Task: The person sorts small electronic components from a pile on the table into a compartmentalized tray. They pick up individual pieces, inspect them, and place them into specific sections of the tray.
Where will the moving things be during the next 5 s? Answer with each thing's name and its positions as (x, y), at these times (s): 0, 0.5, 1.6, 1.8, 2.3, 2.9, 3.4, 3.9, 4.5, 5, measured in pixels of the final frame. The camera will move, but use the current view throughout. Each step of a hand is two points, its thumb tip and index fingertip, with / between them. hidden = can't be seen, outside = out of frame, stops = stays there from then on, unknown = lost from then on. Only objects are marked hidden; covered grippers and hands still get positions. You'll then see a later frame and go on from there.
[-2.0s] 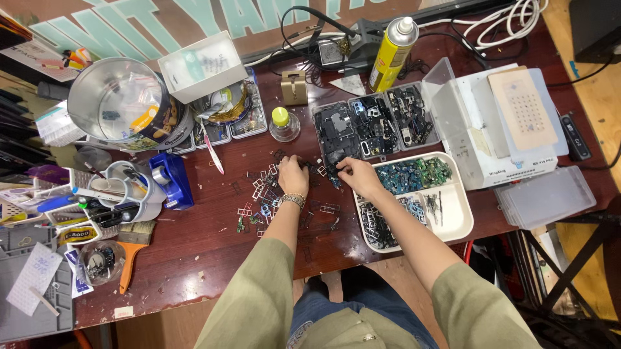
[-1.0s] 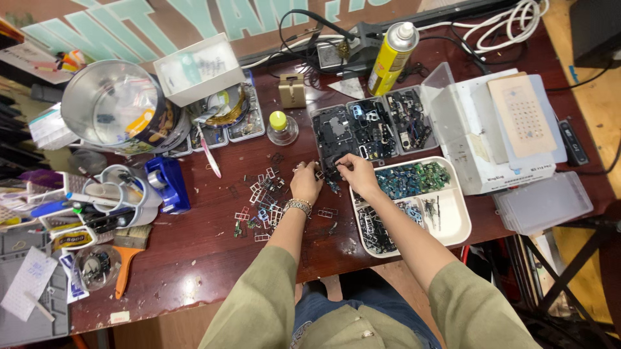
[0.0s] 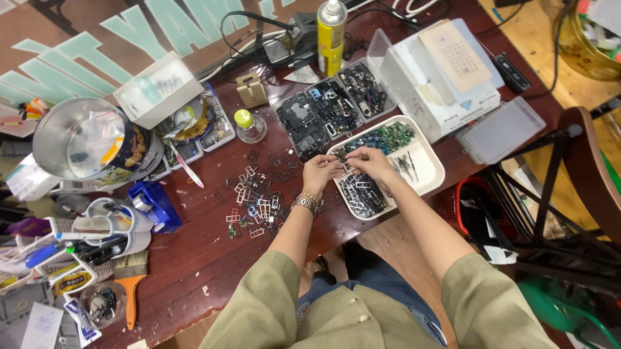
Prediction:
small dark SIM trays: (344, 161) (382, 161) hidden hidden hidden hidden hidden hidden hidden hidden
small dark SIM trays: hidden hidden hidden hidden (268, 182) (266, 171) (331, 170) (403, 176) (368, 172) hidden
left hand: (336, 162)/(335, 158) (360, 172)/(364, 170) (246, 190)/(246, 187) (246, 190)/(241, 186) (247, 189)/(241, 187) (260, 178)/(263, 175) (327, 173)/(329, 172) (380, 184)/(384, 176) (359, 176)/(362, 170) (259, 208)/(257, 208)
right hand: (350, 161)/(348, 158) (385, 161)/(385, 158) (270, 187)/(270, 181) (264, 186)/(265, 177) (268, 186)/(272, 180) (271, 172)/(267, 167) (336, 169)/(334, 167) (406, 183)/(405, 174) (377, 170)/(377, 168) (285, 201)/(283, 195)

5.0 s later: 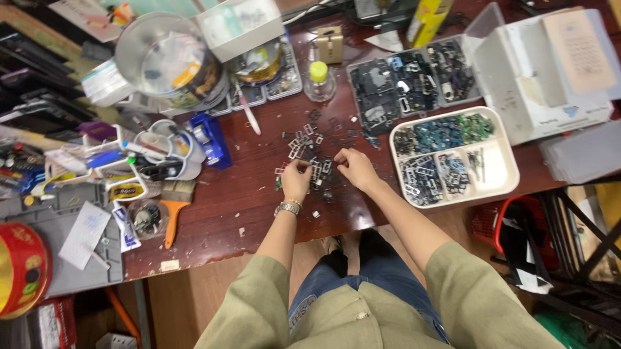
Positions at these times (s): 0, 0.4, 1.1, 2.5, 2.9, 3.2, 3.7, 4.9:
small metal SIM tray: hidden hidden (342, 159) (432, 171) hidden hidden hidden hidden
small black frame piece: hidden hidden hidden hidden (371, 179) (371, 169) (402, 140) hidden
left hand: (310, 166)/(308, 166) (303, 173)/(296, 167) (328, 178)/(320, 172) (374, 161)/(373, 159) (363, 185)/(362, 179) (368, 174)/(365, 168) (396, 138)/(395, 135) (387, 131)/(385, 129)
right hand: (340, 167)/(339, 160) (327, 165)/(327, 155) (341, 161)/(342, 158) (428, 174)/(436, 166) (383, 176)/(379, 171) (381, 176)/(381, 170) (406, 142)/(412, 140) (395, 133)/(394, 128)

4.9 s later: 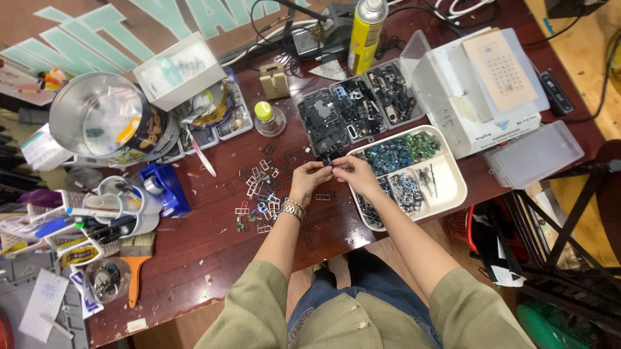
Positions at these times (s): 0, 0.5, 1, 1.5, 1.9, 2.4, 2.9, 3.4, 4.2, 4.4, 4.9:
flat black phone plate: hidden hidden (331, 146) (316, 124) (316, 120) (316, 120) hidden hidden hidden hidden hidden
small dark component: (330, 167) (394, 158) hidden hidden hidden hidden hidden hidden hidden hidden hidden
left hand: (327, 168)/(326, 166) (389, 163)/(389, 160) (320, 161)/(312, 160) (306, 136)/(302, 133) (315, 158)/(308, 159) (316, 161)/(310, 160) (304, 151)/(299, 149) (281, 175)/(280, 172) (282, 164)/(276, 159) (289, 164)/(284, 153) (277, 170)/(277, 167)
right hand: (335, 170)/(334, 164) (397, 158)/(402, 154) (342, 152)/(348, 147) (327, 122)/(332, 118) (327, 135)/(331, 133) (328, 156)/(327, 149) (322, 125)/(325, 111) (310, 183)/(311, 174) (302, 173)/(308, 169) (306, 166)/(311, 167) (306, 167)/(302, 163)

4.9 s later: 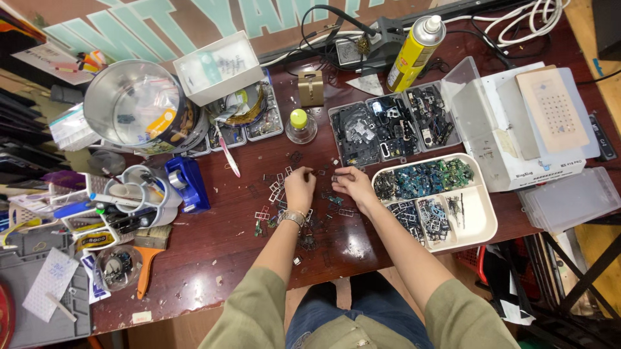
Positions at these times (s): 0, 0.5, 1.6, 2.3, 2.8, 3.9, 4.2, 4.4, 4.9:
small black SIM trays: (335, 177) (352, 177) (404, 191) (446, 205) hidden hidden hidden hidden hidden
small gray SIM tray: hidden hidden hidden hidden hidden (335, 179) (360, 185) (392, 188) (428, 199)
left hand: (311, 176)/(310, 173) (346, 175)/(348, 174) (375, 172)/(380, 172) (416, 202)/(419, 198) (330, 186)/(328, 183) (331, 180)/(329, 180) (360, 187)/(357, 187) (390, 196)/(390, 191) (369, 176)/(366, 175)
right hand: (340, 177)/(336, 172) (366, 176)/(359, 171) (405, 191)/(403, 188) (442, 208)/(445, 198) (350, 191)/(351, 183) (339, 179)/(337, 176) (363, 184)/(362, 181) (397, 189)/(396, 185) (423, 204)/(427, 193)

